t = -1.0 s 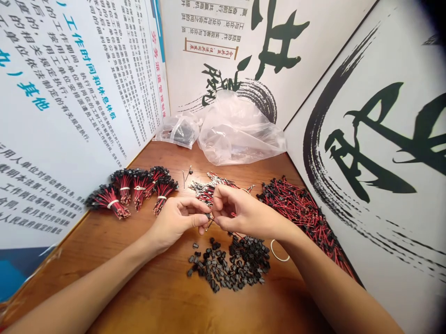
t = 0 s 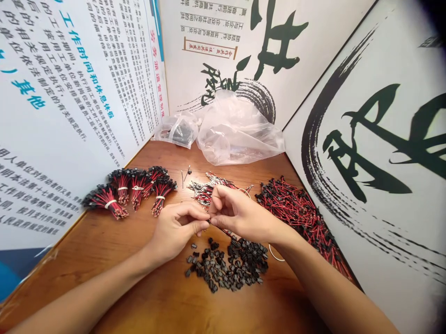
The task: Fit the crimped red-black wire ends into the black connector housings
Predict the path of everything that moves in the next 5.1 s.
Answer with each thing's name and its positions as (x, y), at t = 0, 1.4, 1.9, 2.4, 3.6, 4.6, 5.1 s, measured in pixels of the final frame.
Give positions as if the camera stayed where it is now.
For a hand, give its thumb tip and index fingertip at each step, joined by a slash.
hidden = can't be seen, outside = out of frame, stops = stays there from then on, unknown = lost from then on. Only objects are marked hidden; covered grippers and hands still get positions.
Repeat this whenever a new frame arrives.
white rubber band: hidden hidden hidden (312, 182) (288, 258) stops
right hand: (212, 222)/(221, 210) (265, 202)/(262, 199) (253, 196)/(248, 201) (307, 197)/(304, 200) (236, 213)/(234, 214) (234, 219)/(236, 220) (241, 215)/(242, 219)

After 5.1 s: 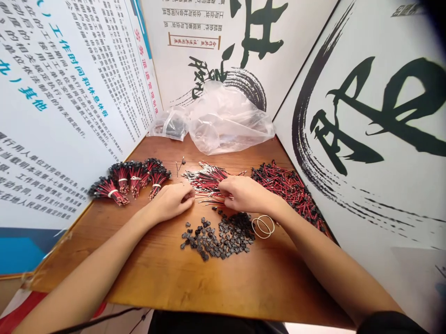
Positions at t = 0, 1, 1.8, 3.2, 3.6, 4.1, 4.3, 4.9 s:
black connector housing: hidden hidden (205, 199) (206, 204) (187, 178) (194, 187) (193, 186) (199, 194)
crimped black wire: hidden (216, 194) (210, 200) (210, 203) (199, 184) hidden hidden hidden
left hand: (191, 198)/(193, 199) (200, 210)/(205, 210) (204, 203)/(205, 197) (208, 206)/(207, 207) (190, 181)/(187, 179) (197, 189)/(194, 186) (195, 188)/(193, 185) (201, 196)/(200, 195)
right hand: (228, 197)/(229, 200) (226, 193)/(224, 198) (215, 197)/(216, 205) (212, 203)/(213, 211) (220, 188)/(218, 191) (219, 200)/(219, 202) (219, 199)/(219, 200) (216, 191)/(212, 195)

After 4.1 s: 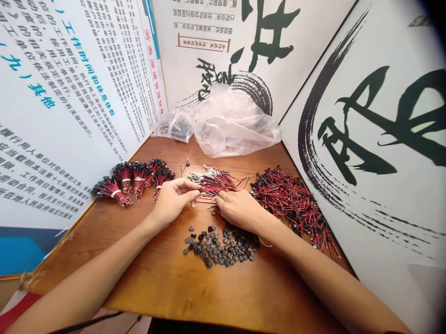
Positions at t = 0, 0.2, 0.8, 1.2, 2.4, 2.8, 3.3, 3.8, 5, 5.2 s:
black connector housing: (200, 190) (198, 189) (205, 197) (205, 198) (206, 197) (207, 199) (208, 201) hidden hidden hidden
left hand: (203, 192)/(200, 189) (201, 191)/(198, 188) (207, 200)/(206, 198) (208, 201)/(207, 199) (208, 199)/(206, 197) (210, 202)/(208, 200) (211, 203)/(209, 201) (203, 196)/(201, 197) (206, 206)/(207, 211) (210, 211)/(211, 213)
right hand: (223, 203)/(223, 206) (224, 202)/(223, 204) (223, 196)/(219, 199) (219, 197)/(219, 203) (220, 196)/(216, 200) (215, 200)/(215, 204) (214, 201)/(212, 206) (264, 183)/(262, 189) (214, 207)/(213, 210) (217, 204)/(216, 211)

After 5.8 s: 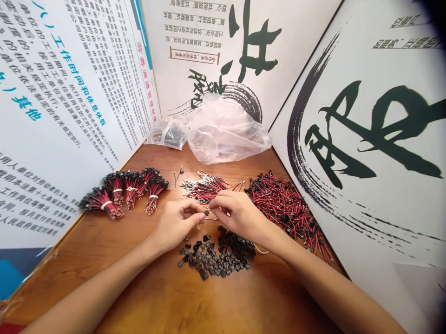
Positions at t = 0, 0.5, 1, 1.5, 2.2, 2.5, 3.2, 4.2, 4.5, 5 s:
black connector housing: (207, 212) (204, 212) (204, 212) (204, 214) (203, 216) (203, 217) (196, 207) (198, 212) (198, 217) (198, 216)
crimped black wire: (213, 211) (209, 210) (209, 211) (208, 213) (208, 215) (208, 218) (204, 209) (207, 217) (207, 222) (208, 222)
left hand: (205, 214)/(204, 215) (205, 216)/(203, 210) (204, 216)/(203, 212) (203, 216)/(204, 215) (200, 216)/(204, 218) (202, 217)/(207, 218) (195, 207)/(196, 207) (197, 216)/(196, 213) (197, 220)/(197, 218) (197, 219)/(198, 217)
right hand: (214, 206)/(211, 213) (213, 209)/(210, 215) (213, 211)/(210, 217) (213, 213)/(212, 221) (211, 215)/(208, 219) (215, 218)/(209, 220) (216, 216)/(216, 218) (217, 210)/(217, 213) (214, 213)/(215, 214) (214, 213)/(212, 218)

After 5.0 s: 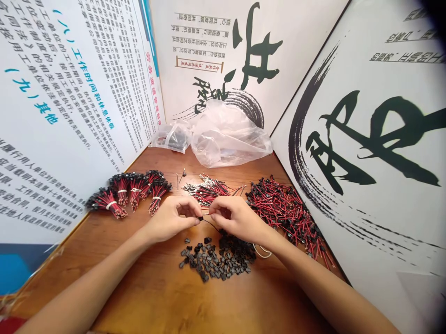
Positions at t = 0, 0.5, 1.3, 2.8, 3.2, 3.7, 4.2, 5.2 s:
crimped red wire: (209, 215) (210, 219) (210, 224) hidden hidden hidden hidden hidden
left hand: (199, 221)/(200, 219) (199, 221)/(201, 220) (202, 224)/(206, 231) (192, 213)/(197, 216) (199, 226)/(203, 228) (205, 233)/(206, 244) (206, 235)/(201, 240) (204, 217)/(206, 216)
right hand: (216, 216)/(214, 220) (217, 222)/(215, 225) (217, 226)/(214, 228) (263, 195)/(260, 199) (226, 215)/(226, 217) (224, 218)/(221, 219) (222, 216)/(222, 217) (221, 216)/(215, 221)

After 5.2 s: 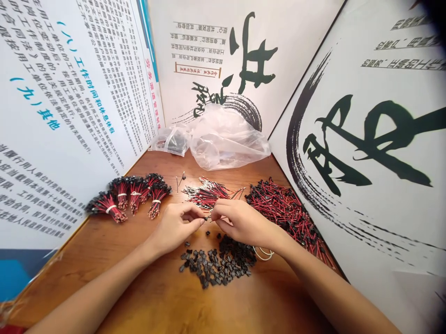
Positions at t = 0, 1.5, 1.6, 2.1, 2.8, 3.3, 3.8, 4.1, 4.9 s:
black connector housing: (207, 219) (207, 218) (207, 218) (207, 219) (208, 221) (209, 221) (204, 214) (191, 197) (195, 204)
crimped black wire: (212, 218) (212, 217) (212, 216) (212, 218) (212, 220) (213, 221) (211, 216) (201, 201) (204, 208)
left hand: (204, 219)/(206, 219) (208, 222)/(204, 218) (208, 222)/(204, 218) (207, 223)/(204, 219) (208, 225)/(206, 222) (209, 224)/(207, 224) (204, 216)/(204, 210) (193, 201)/(192, 195) (196, 208)/(196, 202)
right hand: (220, 218)/(215, 223) (218, 216)/(217, 222) (218, 215)/(217, 221) (219, 218)/(218, 224) (217, 219)/(216, 225) (216, 220)/(215, 228) (214, 216)/(215, 217) (224, 204)/(222, 207) (223, 206)/(224, 209)

